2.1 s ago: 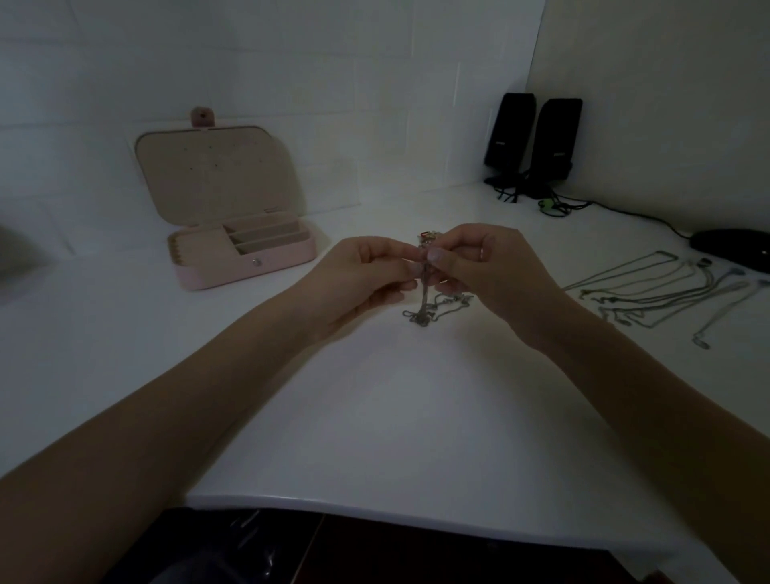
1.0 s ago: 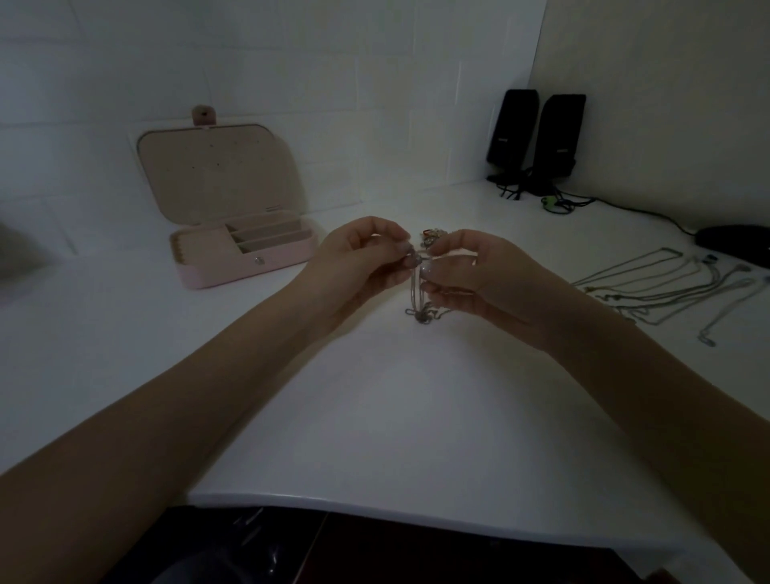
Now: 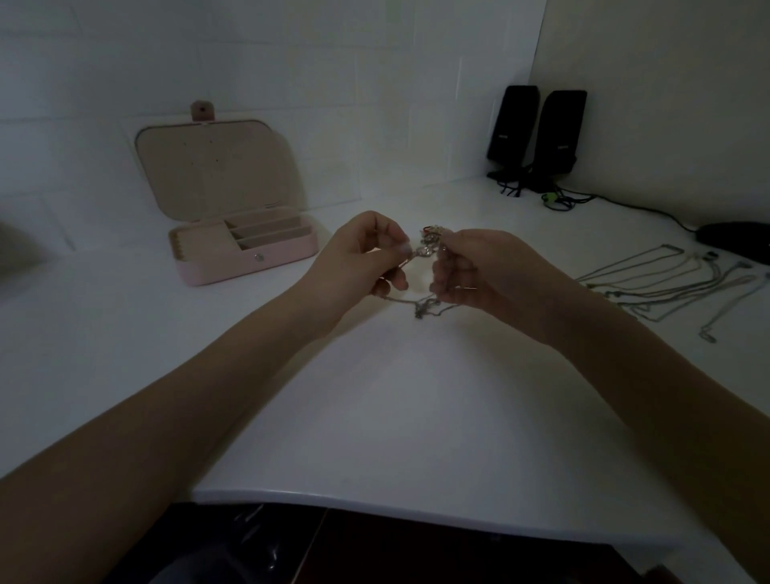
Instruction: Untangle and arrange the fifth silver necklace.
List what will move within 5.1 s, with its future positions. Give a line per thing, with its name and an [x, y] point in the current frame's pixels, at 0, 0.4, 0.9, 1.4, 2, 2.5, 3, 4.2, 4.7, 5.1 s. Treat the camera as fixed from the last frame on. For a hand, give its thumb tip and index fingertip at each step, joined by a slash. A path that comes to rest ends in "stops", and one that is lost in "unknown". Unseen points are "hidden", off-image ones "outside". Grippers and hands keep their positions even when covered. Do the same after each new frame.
tangled silver pendant necklace: [423, 301] [435, 299] [422, 262] [421, 289] [424, 293] [413, 291] [416, 289] [423, 286] [419, 291] [424, 288]
left hand: [407, 249]/[401, 244] [414, 248]/[417, 263] [374, 187]/[365, 198] [394, 262]/[378, 254] [395, 199]/[386, 257] [399, 268]/[413, 270] [405, 275]/[409, 278] [400, 249]/[392, 245] [421, 275]/[420, 259] [412, 270]/[424, 274]
right hand: [435, 234]/[432, 257] [437, 219]/[459, 257] [430, 233]/[463, 251] [458, 232]/[470, 228] [424, 282]/[425, 281] [415, 279]/[419, 282] [419, 267]/[424, 274] [430, 235]/[425, 260] [426, 236]/[424, 261] [425, 240]/[419, 265]

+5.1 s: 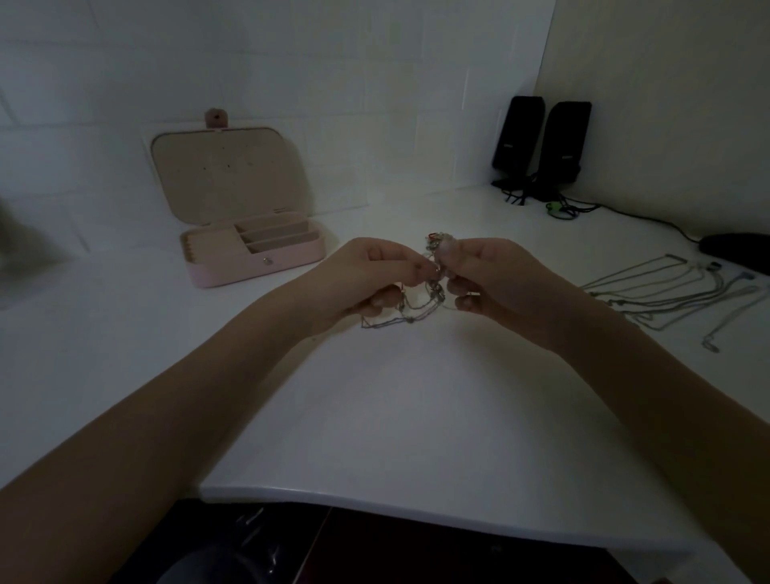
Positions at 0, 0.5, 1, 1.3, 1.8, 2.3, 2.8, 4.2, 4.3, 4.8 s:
tangled silver pendant necklace: [430, 294] [406, 302] [403, 299] [400, 299] [393, 274] [410, 274] [414, 276] [419, 279] [419, 278] [426, 281]
left hand: [418, 276]/[429, 280] [414, 275]/[414, 279] [418, 275]/[420, 281] [430, 273]/[427, 279] [403, 247]/[396, 247] [415, 247]/[415, 255] [417, 252]/[417, 260] [421, 249]/[410, 265] [422, 247]/[410, 265] [427, 255]/[416, 271]
right hand: [431, 246]/[424, 271] [426, 250]/[437, 281] [433, 242]/[440, 265] [445, 222]/[464, 269] [442, 223]/[442, 267] [429, 266]/[464, 257] [433, 258]/[456, 256] [431, 256]/[425, 263] [430, 258]/[426, 260] [430, 252]/[428, 246]

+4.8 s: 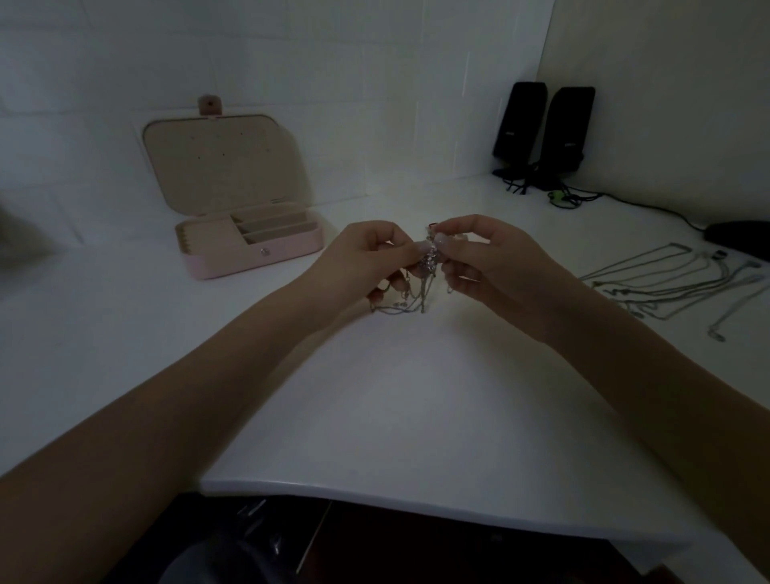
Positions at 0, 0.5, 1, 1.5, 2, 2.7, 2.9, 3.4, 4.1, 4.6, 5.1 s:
tangled silver pendant necklace: [427, 271] [418, 294] [420, 281] [422, 280] [416, 299] [419, 283] [420, 282] [414, 277] [419, 262] [425, 256] [430, 252]
left hand: [428, 244]/[417, 261] [430, 263]/[438, 276] [422, 250]/[415, 270] [414, 235]/[409, 256] [418, 243]/[417, 266] [418, 247]/[422, 238] [419, 239]/[421, 234] [412, 240]/[417, 241] [417, 227]/[423, 227] [408, 246]/[412, 235] [426, 261]/[420, 242]
right hand: [431, 241]/[429, 235] [451, 219]/[451, 212] [446, 228]/[439, 225] [425, 264]/[425, 275] [418, 270]/[412, 285] [421, 281]/[426, 284] [420, 280]/[427, 283] [418, 271]/[413, 291] [426, 254]/[421, 268] [436, 242]/[424, 237] [436, 235]/[428, 238]

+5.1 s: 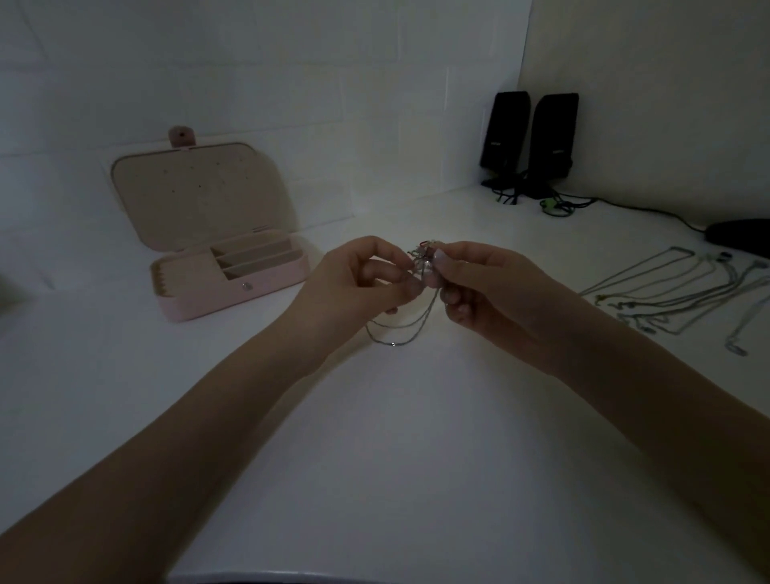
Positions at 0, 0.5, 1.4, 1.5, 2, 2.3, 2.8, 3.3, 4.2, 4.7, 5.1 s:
tangled silver pendant necklace: [422, 279] [411, 292] [420, 308] [417, 310] [408, 319] [404, 297] [411, 297] [406, 289] [398, 295] [399, 299] [398, 292]
left hand: [418, 288]/[410, 270] [401, 249]/[400, 259] [402, 252]/[422, 257] [406, 274]/[421, 259] [397, 296]/[394, 257] [400, 257]/[400, 217] [403, 265]/[401, 229] [409, 250]/[405, 220] [399, 262]/[383, 238] [398, 259]/[381, 242] [397, 251]/[377, 233]
right hand: [427, 260]/[418, 264] [414, 281]/[418, 290] [421, 267]/[408, 264] [419, 271]/[404, 266] [404, 293]/[398, 269] [409, 271]/[406, 272] [417, 263]/[421, 267] [444, 215]/[456, 260] [410, 271]/[414, 282] [408, 274]/[413, 286] [408, 284]/[418, 299]

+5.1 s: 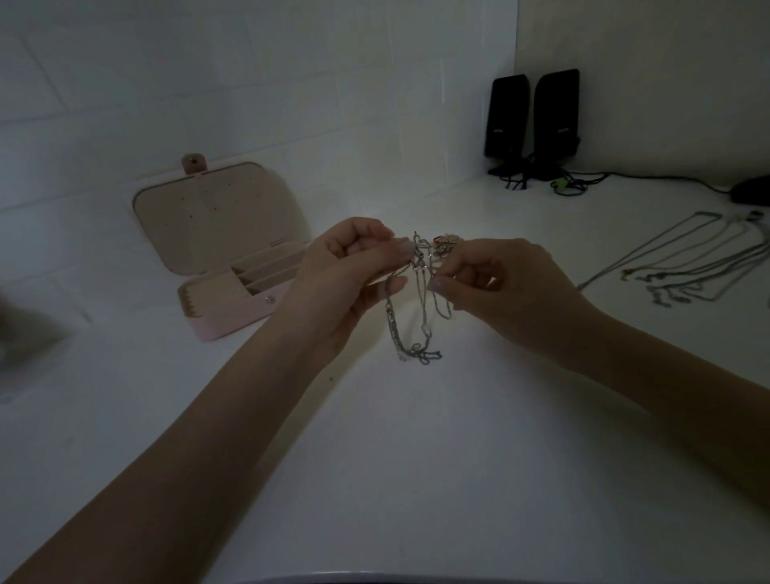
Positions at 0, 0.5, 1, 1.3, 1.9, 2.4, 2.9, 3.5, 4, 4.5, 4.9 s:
tangled silver pendant necklace: [420, 289] [425, 288] [429, 288] [428, 288] [415, 282] [435, 293] [444, 291] [441, 293] [442, 294] [444, 297] [445, 300]
left hand: [414, 248]/[392, 233] [416, 253]/[397, 238] [413, 245]/[405, 234] [412, 242]/[392, 237] [392, 226]/[366, 231] [424, 248]/[392, 244] [433, 273]/[409, 238] [418, 255]/[425, 242] [428, 251]/[430, 258] [430, 249]/[435, 264] [442, 263]/[442, 278]
right hand: [428, 280]/[440, 293] [437, 251]/[427, 249] [442, 255]/[441, 268] [444, 245]/[441, 268] [445, 248]/[436, 270] [437, 253]/[434, 255] [449, 242]/[442, 255] [446, 252]/[443, 257] [451, 247]/[444, 258] [444, 246]/[449, 261] [455, 239]/[454, 258]

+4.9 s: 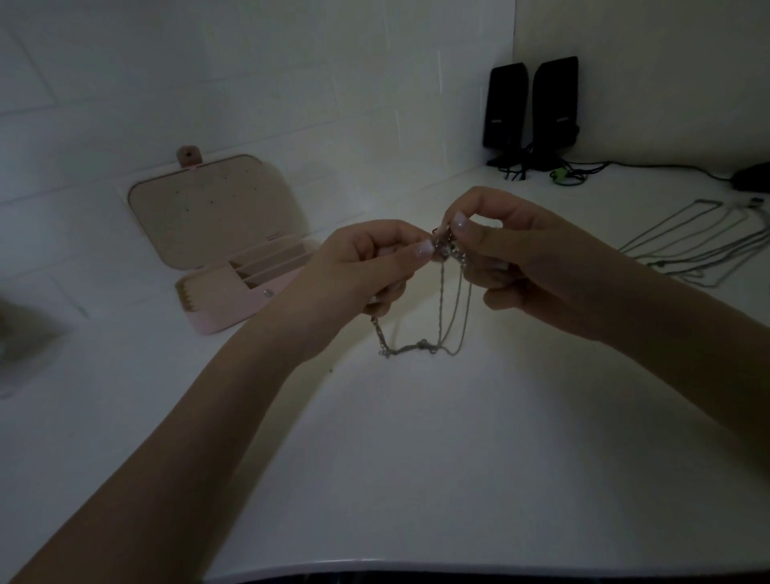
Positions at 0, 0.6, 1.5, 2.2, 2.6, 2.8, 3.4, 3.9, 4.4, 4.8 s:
tangled silver pendant necklace: [444, 289] [463, 284] [462, 263] [439, 221] [429, 248] [425, 275] [430, 300] [434, 301] [436, 311] [436, 309]
left hand: [440, 251]/[441, 267] [449, 313]/[443, 302] [412, 276]/[423, 284] [351, 234]/[351, 235] [345, 212]/[363, 204] [359, 209]/[382, 187] [431, 266]/[439, 227] [414, 262]/[413, 244] [423, 261]/[428, 270] [411, 253]/[434, 266]
right hand: [453, 227]/[453, 246] [472, 192]/[476, 213] [525, 157]/[522, 167] [553, 201]/[540, 195] [525, 228]/[530, 237] [492, 268]/[510, 275] [420, 266]/[414, 253] [432, 250]/[418, 268] [439, 238]/[428, 267] [443, 239]/[437, 263]

